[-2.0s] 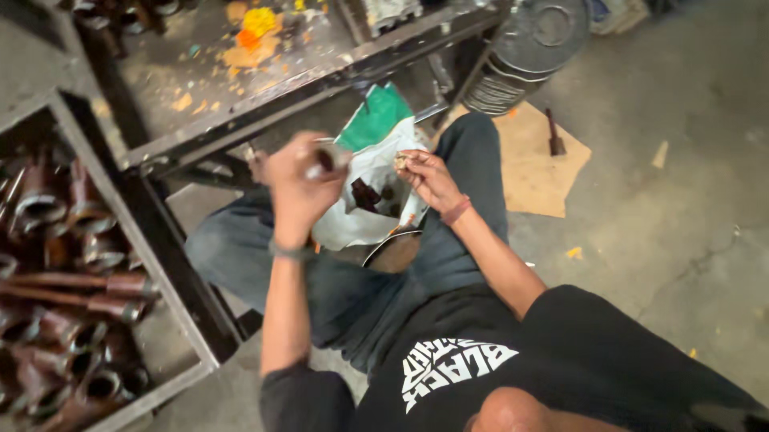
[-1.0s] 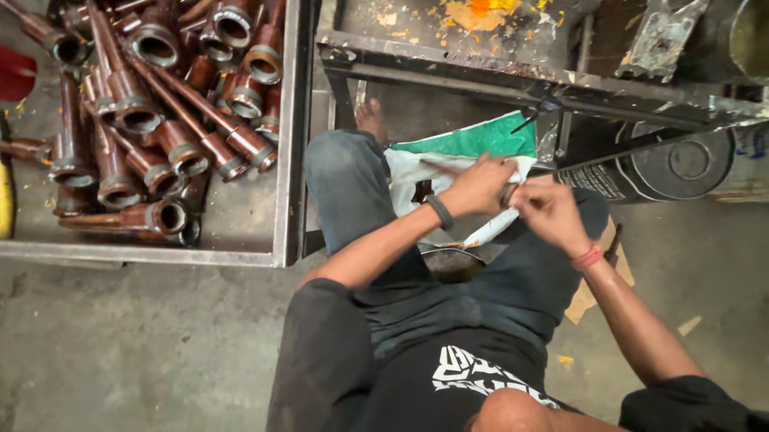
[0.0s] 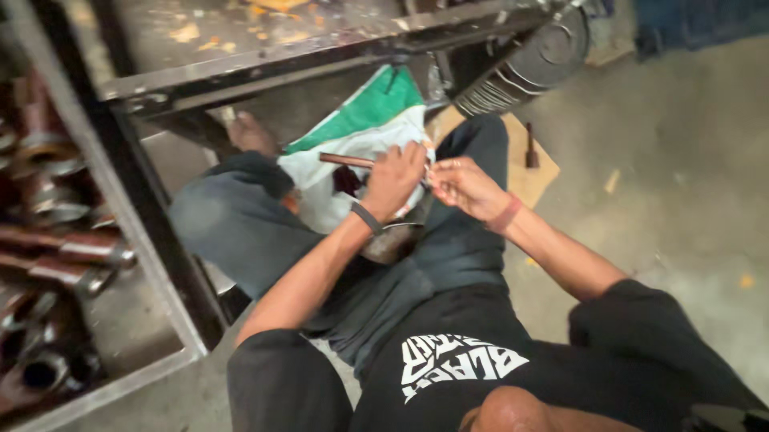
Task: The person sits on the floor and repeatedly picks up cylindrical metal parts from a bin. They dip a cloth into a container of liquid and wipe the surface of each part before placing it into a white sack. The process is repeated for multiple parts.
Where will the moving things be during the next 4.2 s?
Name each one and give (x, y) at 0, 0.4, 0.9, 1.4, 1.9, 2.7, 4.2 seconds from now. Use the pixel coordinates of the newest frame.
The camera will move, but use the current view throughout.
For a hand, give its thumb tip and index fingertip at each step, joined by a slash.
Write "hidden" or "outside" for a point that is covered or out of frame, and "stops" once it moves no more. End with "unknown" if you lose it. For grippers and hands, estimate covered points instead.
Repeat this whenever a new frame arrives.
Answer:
brown flared metal tube: (379, 166) (374, 180) (378, 163) (382, 145) (391, 161) (361, 178) (392, 183)
small beige cloth: (429, 175) (422, 186) (421, 173) (446, 151) (423, 159) (409, 159) (417, 157)
left hand: (411, 171)/(416, 153) (412, 195)/(406, 181) (412, 177)/(413, 168) (416, 158)/(414, 148) (419, 164)/(416, 151) (392, 158)/(389, 154) (414, 133)/(423, 146)
right hand: (430, 179)/(432, 184) (428, 189)/(429, 195) (429, 178)/(430, 178) (457, 161)/(449, 159) (434, 165)/(431, 158) (417, 160)/(407, 153) (427, 159)/(427, 149)

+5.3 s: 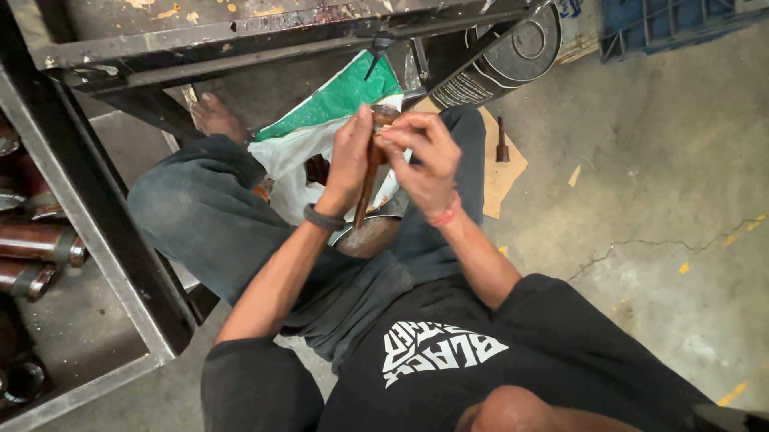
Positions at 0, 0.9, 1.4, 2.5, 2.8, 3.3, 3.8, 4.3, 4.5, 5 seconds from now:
brown flared metal tube: hidden hidden hidden hidden hidden outside outside (62, 261) (126, 287) (407, 142)
small beige cloth: (381, 130) (372, 129) (406, 130) (417, 128) (415, 128) (409, 123) (409, 139) (409, 142) (422, 142) outside
left hand: (360, 109)/(391, 116) (344, 105)/(380, 129) (347, 106)/(397, 109) (357, 170)/(354, 175) (357, 172)/(354, 177) (355, 143)/(336, 128) outside unknown
right hand: (387, 137)/(391, 129) (388, 141)/(372, 130) (407, 134)/(408, 135) (420, 127)/(420, 119) (419, 130)/(417, 121) (409, 130)/(411, 118) (416, 136)/(416, 131) (417, 140)/(413, 137) (425, 139)/(423, 133) outside

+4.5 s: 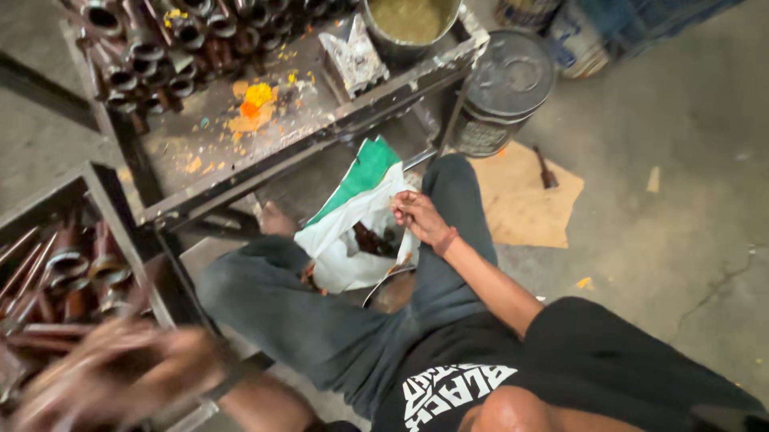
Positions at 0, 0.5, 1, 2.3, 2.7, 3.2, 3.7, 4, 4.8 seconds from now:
brown flared metal tube: (120, 342) (364, 210) (342, 206) (342, 212) (343, 207) (337, 211) (338, 209) (337, 206) (326, 206)
small beige cloth: (395, 203) (383, 1) outside outside outside outside hidden hidden (357, 15)
left hand: (132, 311)/(91, 336) (377, 212)/(372, 199) (357, 201)/(354, 193) (358, 206)/(352, 200) (358, 205)/(351, 198) (355, 205)/(346, 198) (355, 203)/(346, 197) (354, 202)/(344, 195) (347, 199)/(336, 192)
right hand: (397, 200)/(394, 196) (399, 4)/outside outside outside (387, 8)/outside outside (382, 3)/outside (382, 13)/(374, 5) (357, 11)/(354, 18)

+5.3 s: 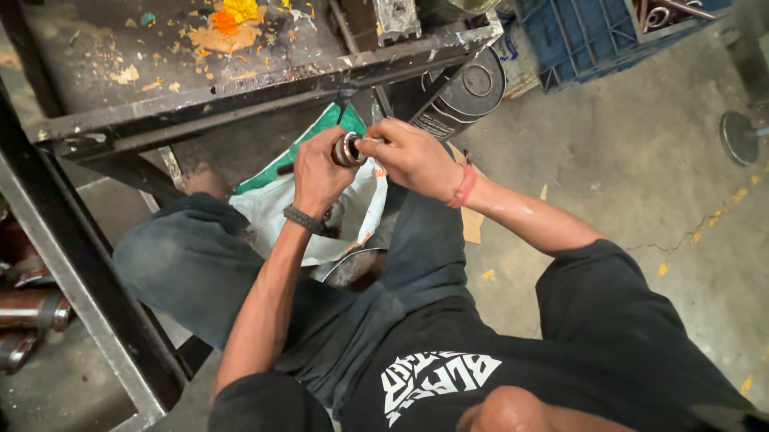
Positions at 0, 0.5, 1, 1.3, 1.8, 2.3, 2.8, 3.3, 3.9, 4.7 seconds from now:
brown flared metal tube: (330, 156) (316, 157) (326, 172) (343, 188) (346, 188) (331, 182) (328, 178) (323, 183) (312, 188) (332, 183)
small beige cloth: (359, 145) (370, 168) (376, 177) (378, 188) (385, 191) (382, 184) (376, 178) (385, 168) hidden hidden
left hand: (360, 152)/(349, 144) (352, 156)/(349, 150) (353, 173)/(351, 156) (376, 208)/(372, 184) (381, 192)/(373, 168) (369, 183)/(368, 173) (370, 187)/(365, 178) (350, 181)/(344, 159) (345, 166)/(338, 164) (359, 184)/(349, 172)
right hand: (377, 159)/(360, 147) (373, 174)/(371, 177) (373, 182)/(374, 187) (389, 195)/(387, 194) (387, 189)/(385, 190) (384, 186)/(382, 191) (388, 191)/(379, 187) (392, 171)/(384, 160) (360, 163)/(349, 156) (364, 172)/(354, 166)

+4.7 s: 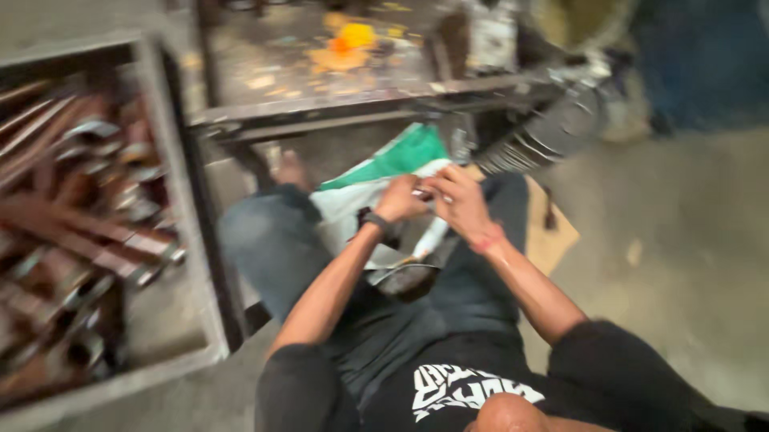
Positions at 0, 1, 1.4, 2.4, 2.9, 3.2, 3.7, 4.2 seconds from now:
brown flared metal tube: (402, 198) (409, 209) (407, 216) (419, 215) (419, 212) (414, 218) (410, 222) (434, 206)
small beige cloth: hidden (458, 191) (429, 179) (434, 189) (455, 192) (431, 185) (436, 194) (441, 198)
left hand: (428, 203)/(420, 191) (437, 177)/(431, 178) (421, 163)/(433, 185) (428, 175)/(442, 201) (418, 162)/(434, 182) (416, 166)/(434, 182) (410, 170)/(438, 200) (432, 184)/(430, 171)
right hand: (433, 192)/(424, 185) (465, 195)/(463, 189) (441, 188)/(432, 180) (450, 199)/(440, 190) (461, 198)/(463, 191) (447, 194)/(440, 187) (448, 202)/(442, 195) (443, 193)/(437, 193)

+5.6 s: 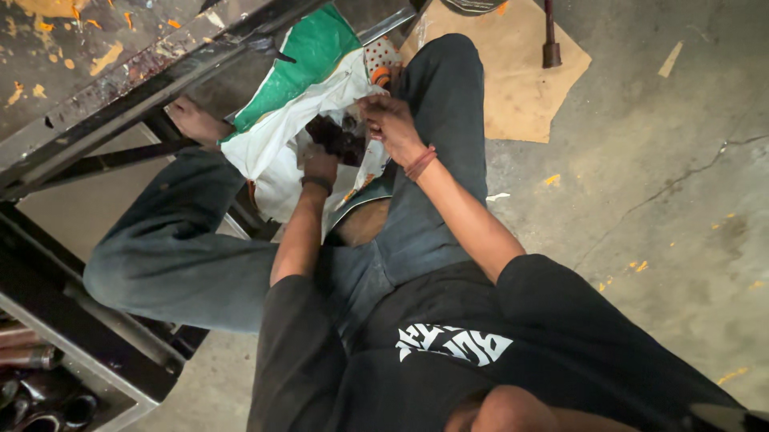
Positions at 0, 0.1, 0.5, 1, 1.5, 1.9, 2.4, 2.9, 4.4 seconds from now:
brown flared metal tube: hidden hidden outside outside outside outside (29, 390) (332, 172) (260, 152)
small beige cloth: (361, 110) (359, 111) (356, 105) (346, 119) (345, 124) (345, 131) (343, 155) hidden outside
left hand: (335, 160)/(335, 159) (334, 163)/(339, 158) (303, 165)/(286, 154) outside (21, 431)/outside outside (167, 363)/(107, 361) (350, 212)/(348, 196) (307, 189)/(295, 170)
right hand: (363, 111)/(360, 107) (366, 112)/(364, 107) (360, 104)/(356, 97) (347, 113)/(344, 109) (345, 114)/(344, 114) (343, 123)/(340, 119) (345, 149)/(338, 146) outside outside

